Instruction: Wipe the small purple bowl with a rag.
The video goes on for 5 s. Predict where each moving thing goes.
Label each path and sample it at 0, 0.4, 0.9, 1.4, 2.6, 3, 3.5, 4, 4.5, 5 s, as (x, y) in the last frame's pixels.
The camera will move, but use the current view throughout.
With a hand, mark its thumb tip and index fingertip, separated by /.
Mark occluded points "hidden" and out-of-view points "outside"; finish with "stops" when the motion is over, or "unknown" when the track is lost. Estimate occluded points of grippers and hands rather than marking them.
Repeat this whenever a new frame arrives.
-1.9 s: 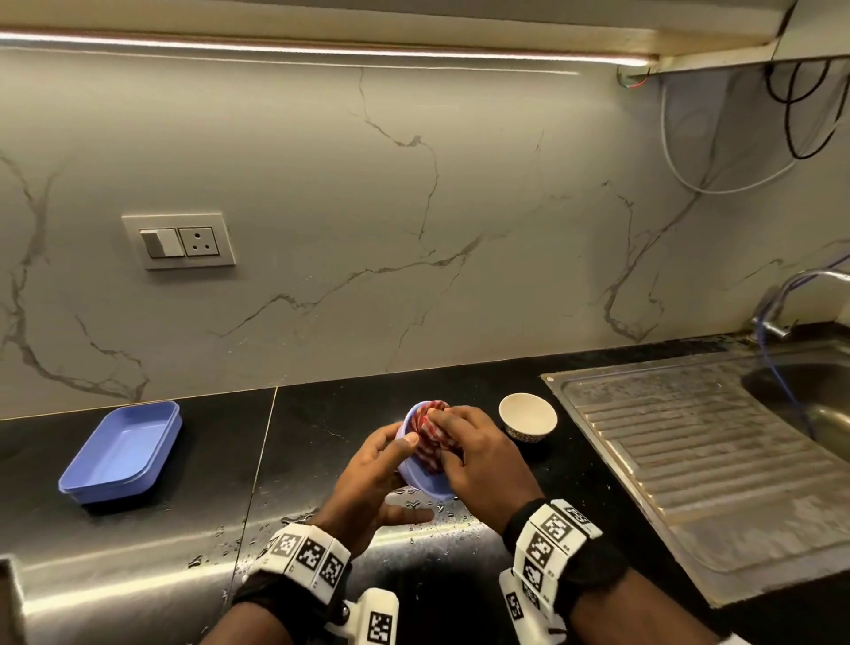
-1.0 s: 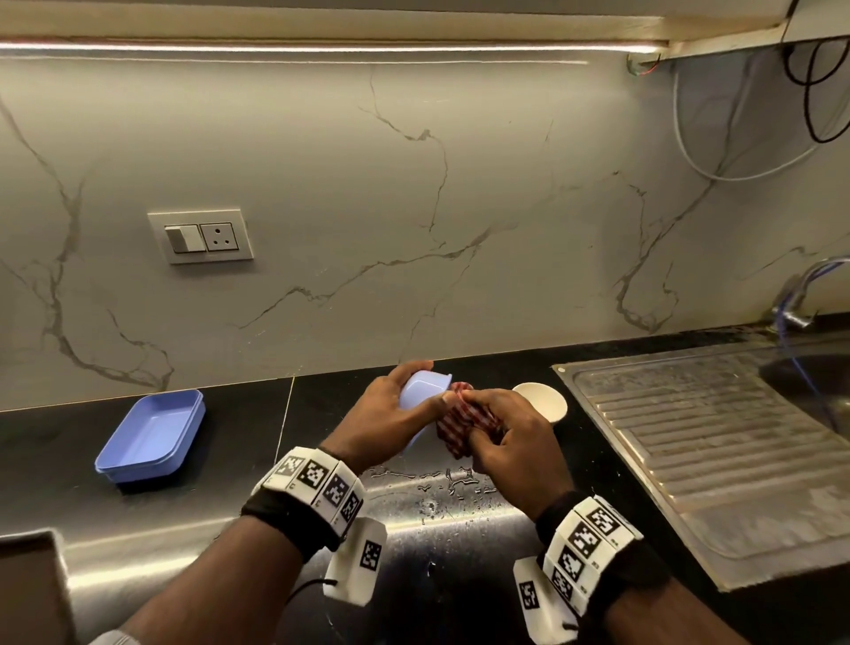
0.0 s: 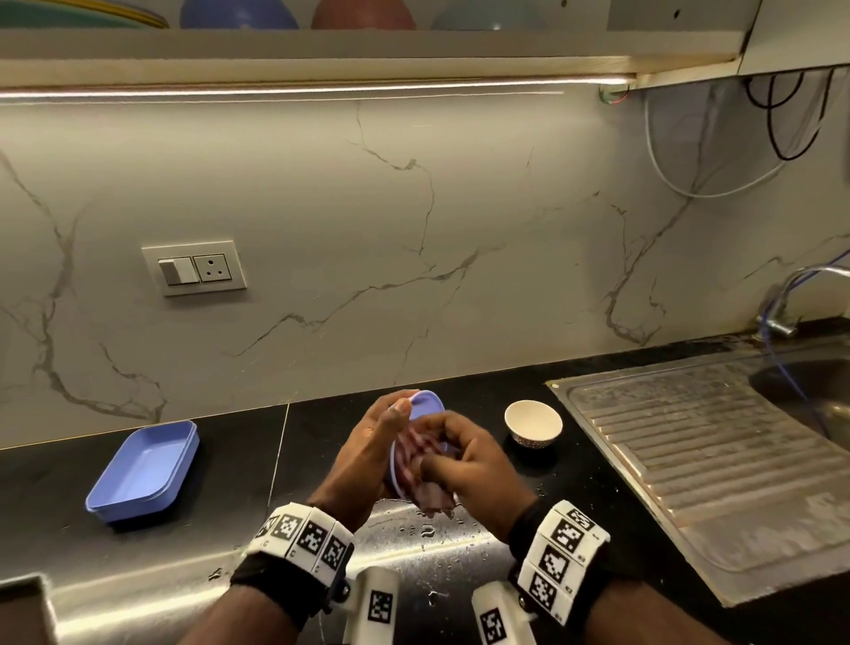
small purple bowl: (417, 436) (417, 437) (414, 446) (415, 436) (414, 431) (416, 455) (407, 459) (402, 455) (406, 442) (419, 447)
red and white checked rag: (421, 469) (413, 457) (427, 402) (428, 483) (407, 472) (410, 455) (421, 497) (403, 479) (442, 447) (478, 420)
left hand: (406, 403)/(423, 397) (407, 412)/(421, 395) (399, 398)/(414, 388) (419, 416)/(427, 399) (386, 404)/(427, 428) (391, 404)/(436, 419) (399, 411)/(415, 413) (405, 409)/(417, 406) (424, 433)/(406, 397) (386, 410)/(401, 422)
right hand: (419, 457)/(410, 431) (414, 456)/(402, 431) (440, 423)/(423, 395) (411, 465)/(399, 467) (412, 481)/(401, 455) (408, 464)/(396, 420) (423, 499)/(408, 483) (404, 482)/(389, 460) (442, 413)/(431, 405) (452, 422)/(467, 391)

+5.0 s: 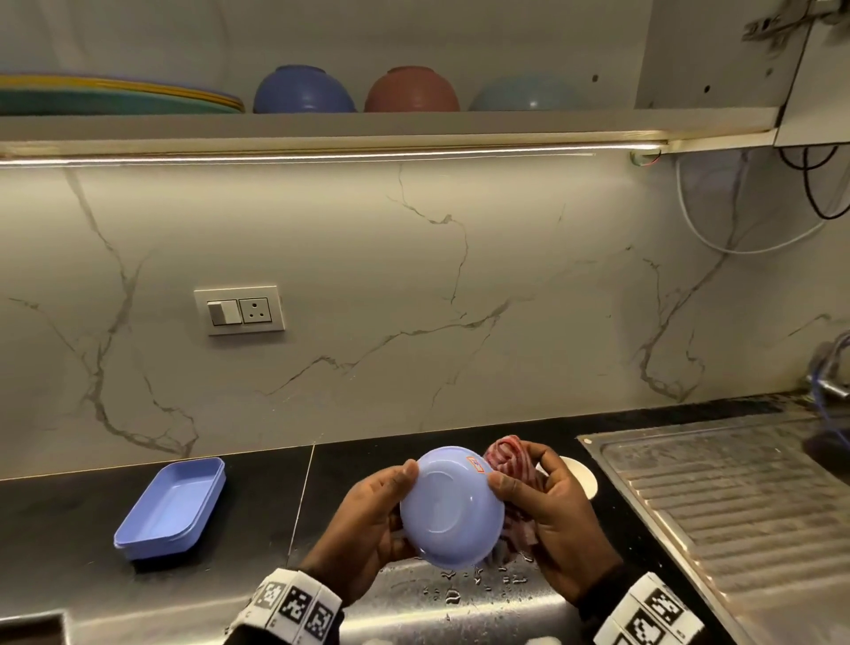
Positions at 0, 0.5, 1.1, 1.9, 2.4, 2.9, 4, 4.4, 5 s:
small purple bowl: (452, 507) (456, 529) (451, 535) (419, 477) (444, 496) (448, 545) (440, 539) (440, 503) (438, 504)
red and white checked rag: (514, 481) (486, 476) (458, 472) (454, 483) (487, 504) (426, 484) (432, 480) (487, 525) (490, 509)
left hand: (420, 465)/(432, 477) (457, 517)/(452, 497) (441, 485)/(452, 492) (404, 467)/(426, 471) (418, 476)/(435, 469) (439, 491)/(449, 485) (438, 500)/(441, 491) (400, 473)/(422, 468) (433, 472)/(422, 448)
right hand: (489, 483)/(501, 448) (474, 471)/(465, 447) (449, 474)/(450, 451) (428, 547)/(401, 539) (487, 468)/(470, 465) (433, 482)/(421, 472) (442, 479)/(424, 464) (495, 479)/(474, 469) (487, 480)/(487, 458)

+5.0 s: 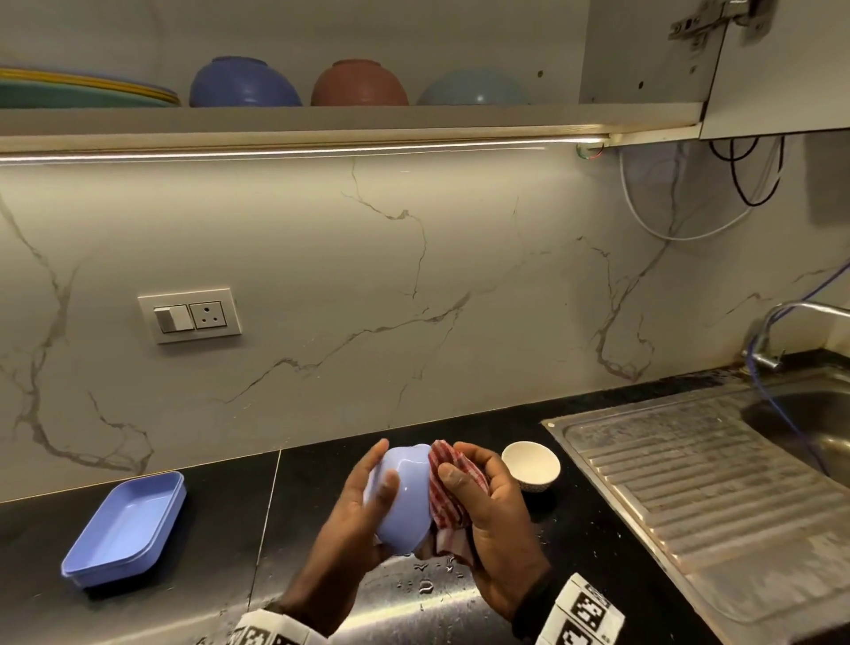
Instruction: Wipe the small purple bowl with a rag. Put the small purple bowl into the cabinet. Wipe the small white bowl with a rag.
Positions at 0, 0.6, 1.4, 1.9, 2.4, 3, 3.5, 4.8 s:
small purple bowl: (402, 499) (401, 508) (426, 469) (408, 265) (364, 3) (296, 90) (303, 88) (303, 88)
small white patterned bowl: (531, 465) (531, 465) (531, 465) hidden hidden hidden hidden (504, 478)
red and white checked rag: (453, 499) (407, 522) hidden hidden hidden hidden hidden (516, 624)
left hand: (394, 467)/(385, 445) (372, 475)/(420, 491) (458, 494)/(415, 426) (415, 283)/(392, 194) outside (287, 185)/(247, 96) (293, 197)/(243, 101) (463, 532)/(440, 482)
right hand: (448, 471)/(449, 449) (397, 522)/(383, 502) (444, 490)/(451, 434) (419, 322)/(427, 202) (372, 32)/outside (291, 86)/(315, 48) (324, 88)/(331, 43) (495, 518)/(492, 509)

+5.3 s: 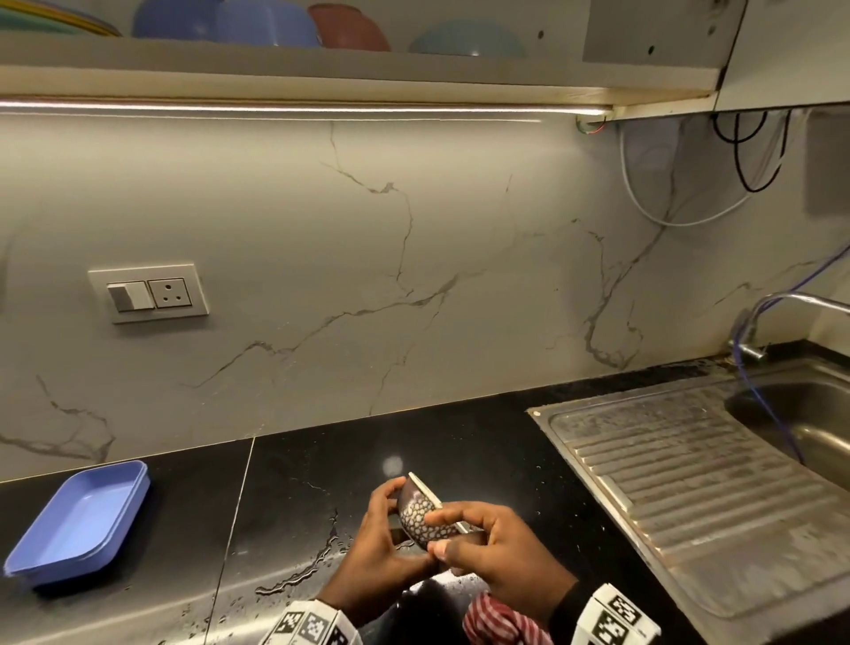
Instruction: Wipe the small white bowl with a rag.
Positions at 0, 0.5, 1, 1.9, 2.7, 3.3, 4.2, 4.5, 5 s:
small white patterned bowl: (428, 512) (419, 509) (388, 538) (392, 524) (387, 527) (385, 525) (382, 536) (405, 533) (382, 504)
red and white checked rag: (499, 622) (499, 622) (490, 627) (399, 526) (399, 504) (416, 532) (441, 511) (457, 483) (472, 468)
left hand: (453, 568)/(413, 482) (417, 537)/(420, 486) (358, 504)/(396, 528) (389, 490)/(402, 470) (377, 475)/(401, 467) (387, 479)/(403, 465) (394, 524)/(389, 470) (375, 489)/(393, 465) (370, 490)/(383, 487)
right hand: (438, 555)/(427, 528) (446, 523)/(427, 497) outside/(466, 595) (394, 536)/(381, 510) (416, 519)/(386, 492) (400, 532)/(386, 495) (441, 474)/(417, 471) (415, 509)/(422, 460) (458, 456)/(465, 420)

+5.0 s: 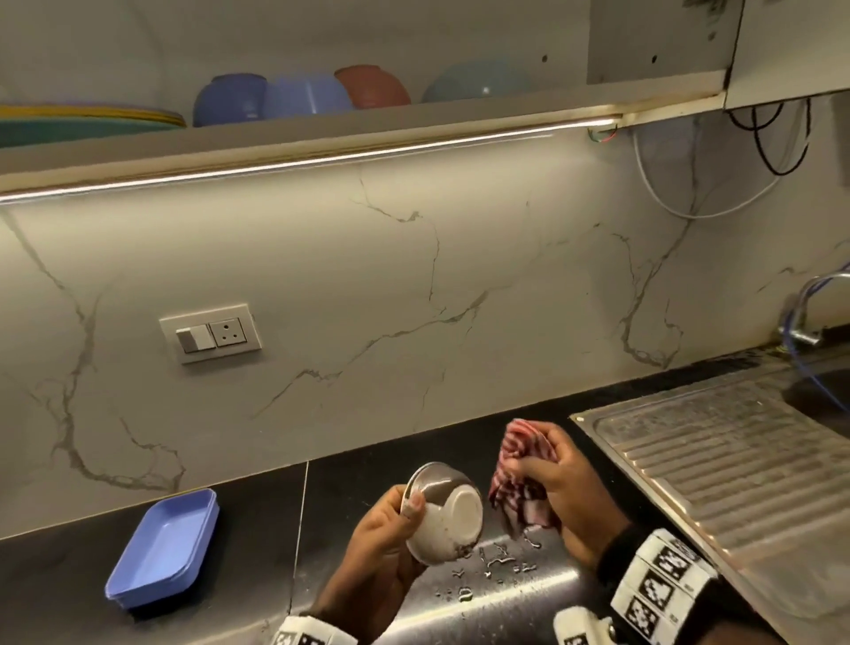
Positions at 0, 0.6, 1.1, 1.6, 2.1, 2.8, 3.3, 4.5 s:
small white patterned bowl: (442, 513) (462, 535) (444, 499) (428, 465) (457, 525) (444, 493) (439, 484) (471, 463)
red and white checked rag: (522, 476) (447, 481) (426, 492) (458, 482) (451, 483) (473, 468) (459, 451) hidden
left hand: (430, 500)/(440, 498) (440, 486)/(467, 496) (382, 464)/(456, 471) (390, 456)/(420, 446) (437, 507)/(454, 499) (435, 497)/(437, 478) (419, 487)/(431, 473) (436, 444)/(460, 433)
right hand: (509, 463)/(512, 428) (447, 472)/(440, 471) (423, 535)/(413, 517) (454, 499)/(448, 483) (452, 465)/(437, 465) (481, 453)/(465, 436) (460, 449)/(445, 439) (490, 458)/(473, 410)

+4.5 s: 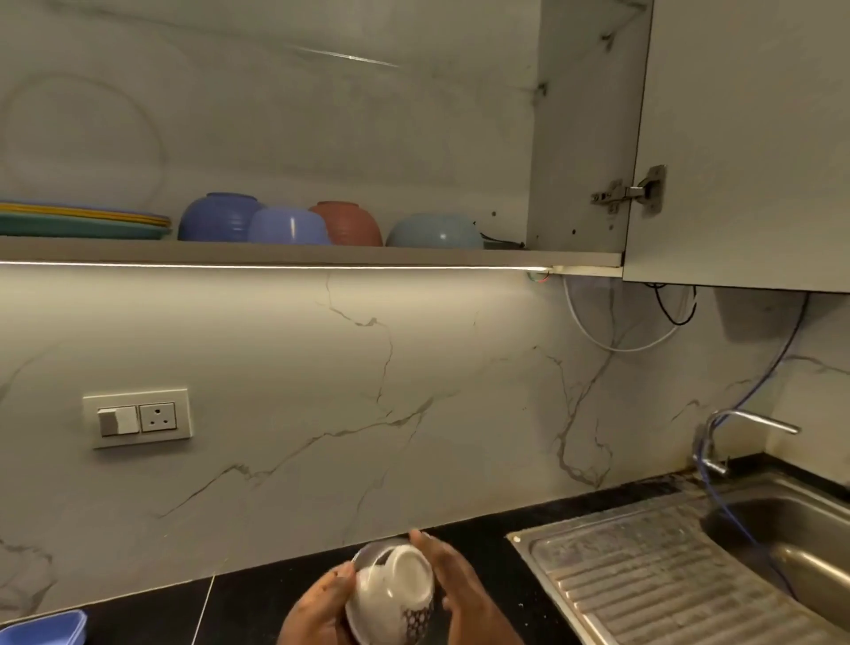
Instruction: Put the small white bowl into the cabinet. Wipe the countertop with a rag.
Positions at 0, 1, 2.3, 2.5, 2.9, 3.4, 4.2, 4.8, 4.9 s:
small white patterned bowl: (392, 593) (404, 218) hidden hidden hidden hidden hidden hidden hidden
red and white checked rag: hidden hidden outside outside (295, 573) (239, 583) outside outside outside
left hand: (359, 567)/(385, 555) (262, 310)/(242, 229) outside outside outside outside outside outside outside
right hand: (410, 589)/(400, 532) (372, 230)/(409, 199) outside outside (291, 581)/(296, 559) (240, 582)/(234, 571) outside outside outside

